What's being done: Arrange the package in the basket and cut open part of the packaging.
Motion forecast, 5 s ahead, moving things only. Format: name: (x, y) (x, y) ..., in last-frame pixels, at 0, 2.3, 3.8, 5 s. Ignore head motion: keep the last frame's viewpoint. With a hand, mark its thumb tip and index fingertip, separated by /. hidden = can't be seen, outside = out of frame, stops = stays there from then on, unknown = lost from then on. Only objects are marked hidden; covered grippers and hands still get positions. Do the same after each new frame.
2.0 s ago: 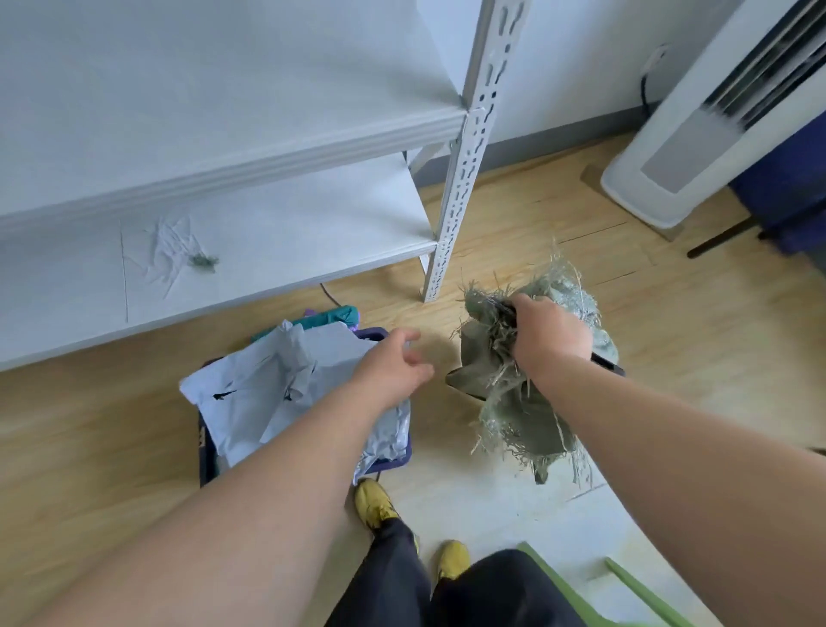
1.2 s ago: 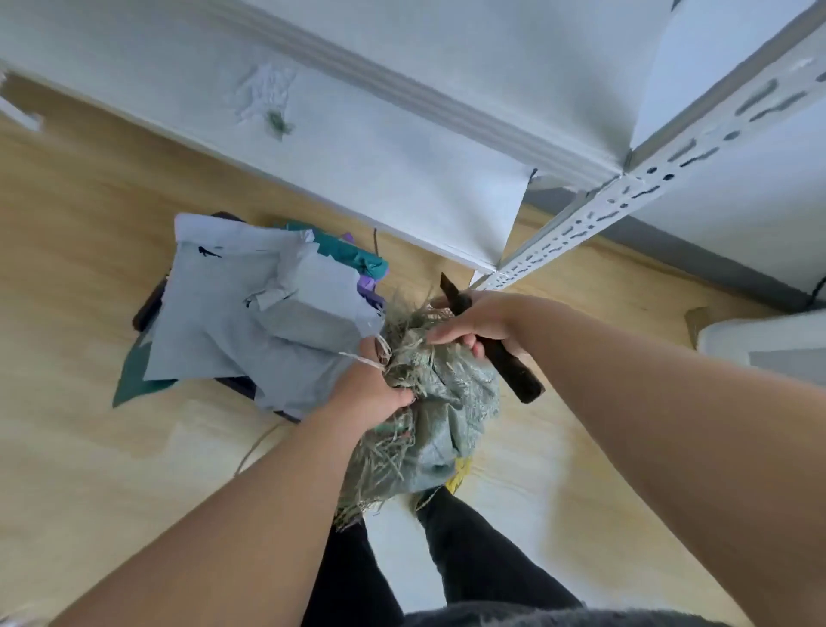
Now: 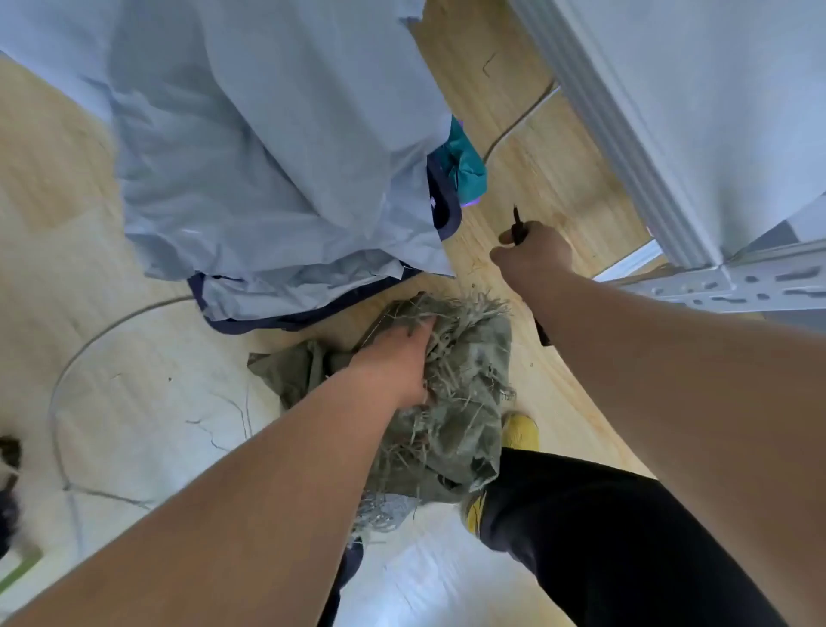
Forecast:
green woven sack: (432, 407) (442, 329) stops
black utility knife: (523, 246) (481, 203) outside outside
teal package with white label: (462, 162) (430, 138) outside outside
left hand: (430, 397)/(432, 311) (478, 237)/(461, 194) outside outside
right hand: (500, 247)/(501, 235) (467, 180)/(474, 178) outside outside

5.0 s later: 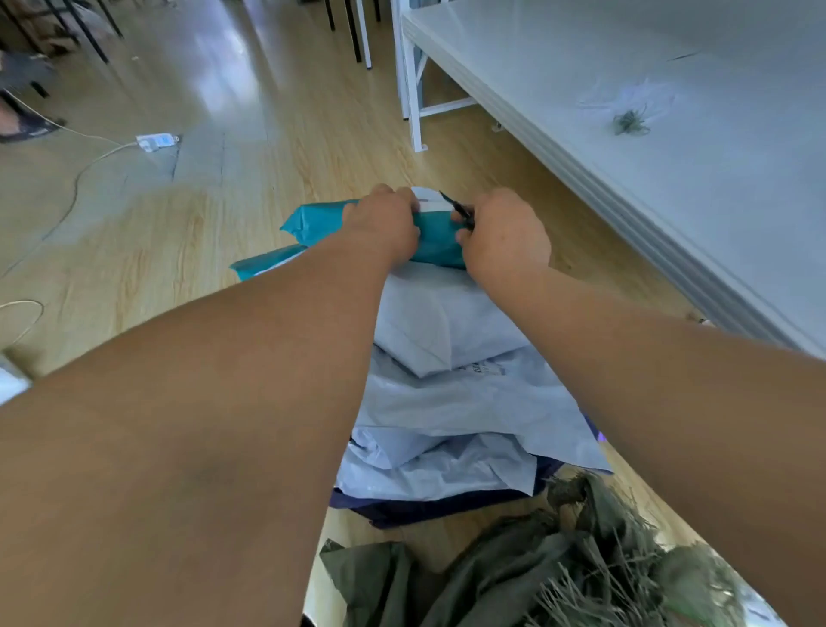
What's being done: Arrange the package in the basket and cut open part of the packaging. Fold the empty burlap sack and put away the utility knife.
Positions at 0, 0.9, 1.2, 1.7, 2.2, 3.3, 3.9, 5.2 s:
green woven sack: (555, 569) (555, 569) (555, 569) (555, 569) (555, 569) (555, 569) (555, 569) outside
black utility knife: (463, 215) (497, 205) (608, 274) (607, 431) (623, 469) (490, 177) (552, 204) outside
teal package with white label: (419, 233) (417, 233) outside stops
small purple package: (600, 437) (600, 437) (600, 437) (600, 437) (646, 397) (429, 212) hidden hidden
left hand: (416, 226)/(411, 204) (412, 191)/(397, 233) (599, 258)/(572, 268) (600, 410)/(588, 407) (602, 412)/(586, 402) (420, 228)/(406, 216) (495, 183)/(467, 193) outside/(566, 608)
right hand: (479, 230)/(471, 218) (501, 223)/(481, 213) (605, 284)/(593, 293) (617, 448)/(603, 426) (607, 453)/(611, 452) (487, 202)/(463, 204) (543, 226)/(541, 227) outside

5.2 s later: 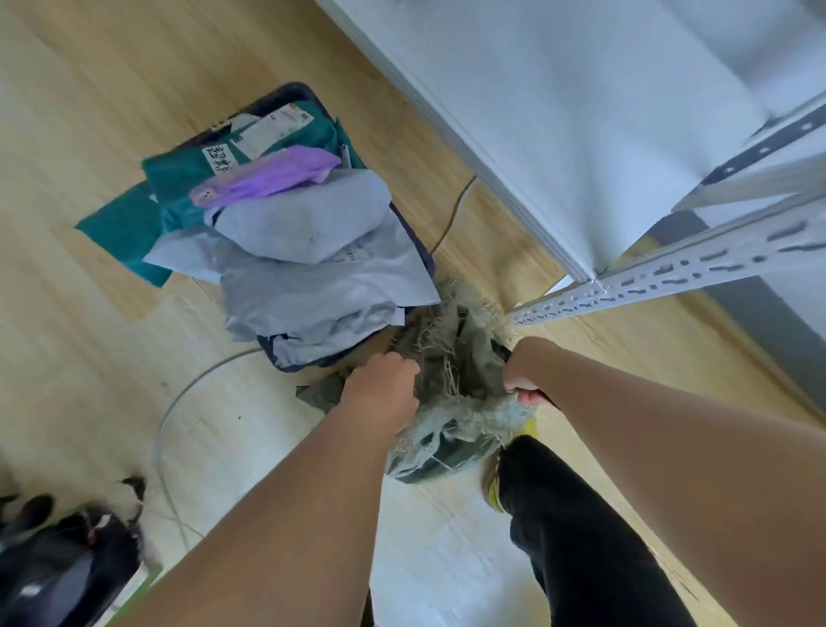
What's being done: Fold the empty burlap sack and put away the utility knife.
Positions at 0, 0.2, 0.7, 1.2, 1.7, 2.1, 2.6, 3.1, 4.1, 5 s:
green woven sack: (445, 388) (452, 404) (564, 565) hidden hidden hidden outside outside outside hidden
black utility knife: (506, 356) (568, 419) hidden hidden hidden hidden hidden hidden hidden hidden
left hand: (414, 393)/(416, 365) (435, 443)/(434, 359) (751, 565)/(711, 543) unknown
right hand: (518, 381)/(517, 383) (533, 418)/(529, 408) unknown

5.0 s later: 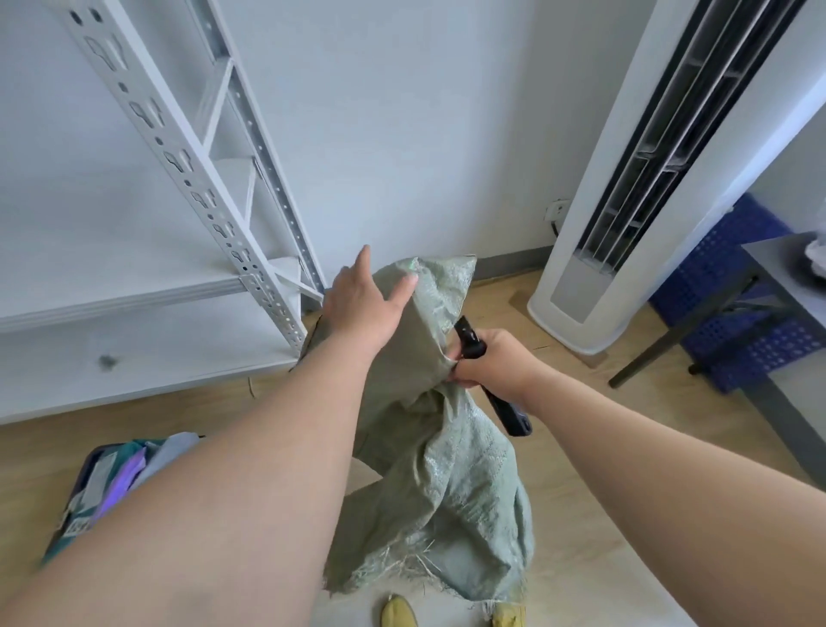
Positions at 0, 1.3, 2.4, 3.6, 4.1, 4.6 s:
green woven sack: (426, 440) (420, 377) (428, 362) (433, 422) (421, 399) (425, 383)
black utility knife: (493, 385) (575, 314) (501, 282) (493, 328) (536, 279) (599, 253)
left hand: (408, 269)/(360, 246) (372, 311)/(359, 298) (349, 451)/(346, 454) (431, 293)/(432, 257) (353, 249)/(341, 242) (307, 242)/(306, 238)
right hand: (459, 376)/(451, 368) (560, 256)/(561, 245) (478, 228)/(491, 235) (449, 272)/(449, 274) (530, 306)/(527, 281) (595, 268)/(581, 260)

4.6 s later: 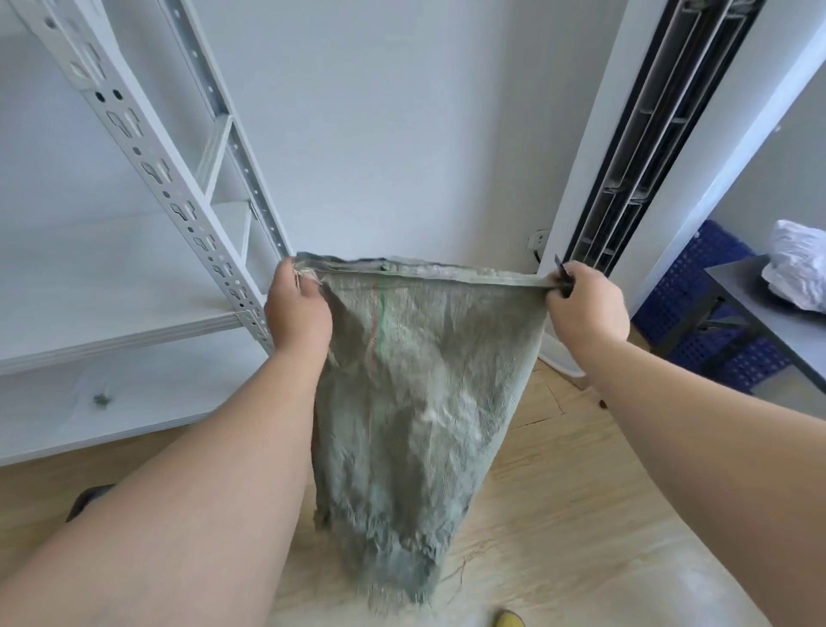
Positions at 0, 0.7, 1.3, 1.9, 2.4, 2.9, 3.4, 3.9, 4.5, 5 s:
green woven sack: (413, 407) (456, 422) (510, 391) (487, 365) (450, 332) (413, 370) (429, 442) (418, 415) (407, 386) (413, 385)
black utility knife: (565, 282) (459, 273) (569, 249) (630, 312) (545, 425) (543, 412) (581, 378) (570, 389) (584, 397) (490, 317)
left hand: (301, 281)/(300, 276) (435, 295)/(420, 268) (436, 350)/(428, 370) (419, 285)/(412, 302) (395, 261)/(420, 264) (307, 234)/(304, 253) (358, 322)/(338, 322) (340, 329)/(327, 329) (328, 287)/(321, 288) (378, 263)/(372, 265)
right hand: (562, 296)/(550, 288) (435, 290)/(437, 279) (538, 246)/(545, 202) (601, 310)/(633, 297) (510, 364)/(532, 383) (515, 352)/(525, 362) (537, 344)/(549, 334) (533, 346)/(546, 345) (537, 363)/(559, 328) (448, 347)/(469, 290)

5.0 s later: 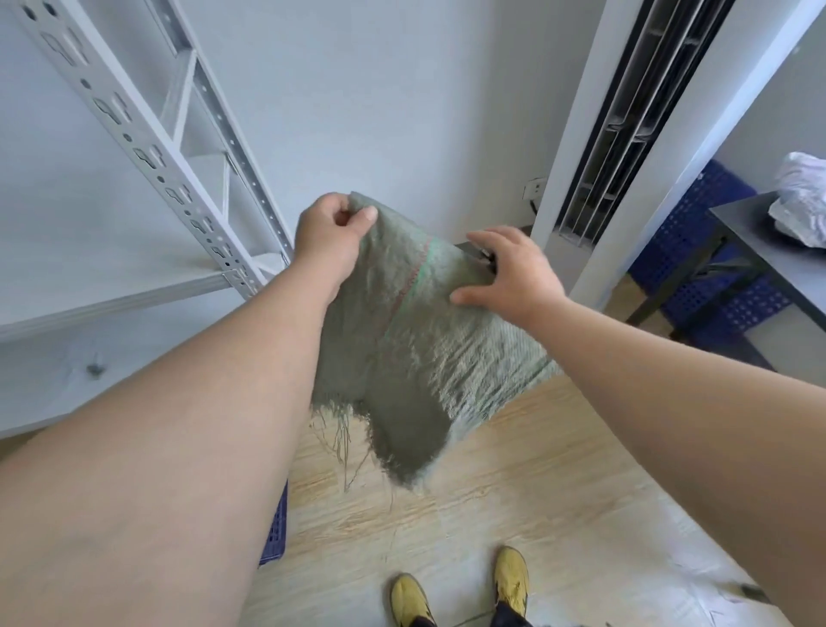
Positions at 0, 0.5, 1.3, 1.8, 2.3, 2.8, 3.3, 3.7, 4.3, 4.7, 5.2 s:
green woven sack: (413, 336) (409, 360) (483, 357) (410, 356) (434, 346) (434, 361) (462, 358) (445, 382) (417, 360) (407, 348) (394, 302)
black utility knife: (492, 262) (485, 341) (504, 268) (552, 376) (488, 359) (495, 355) (549, 330) (489, 283) (510, 289) (546, 280) (502, 334)
left hand: (371, 207)/(365, 210) (381, 303)/(375, 316) (406, 329)/(398, 329) (417, 264)/(408, 264) (442, 253)/(456, 264) (441, 321)/(445, 307) (378, 405)/(398, 392) (406, 337)/(429, 330) (376, 304)/(389, 293) (368, 274)/(380, 272) (336, 228)/(331, 218)
right hand: (449, 295)/(469, 235) (456, 289)/(463, 292) (490, 185)/(491, 215) (507, 318)/(538, 324) (445, 310)/(461, 305) (416, 265)/(469, 253) (542, 276)/(537, 261) (478, 312)/(471, 290) (504, 309)/(510, 309) (431, 301)/(439, 247) (443, 315)/(452, 271)

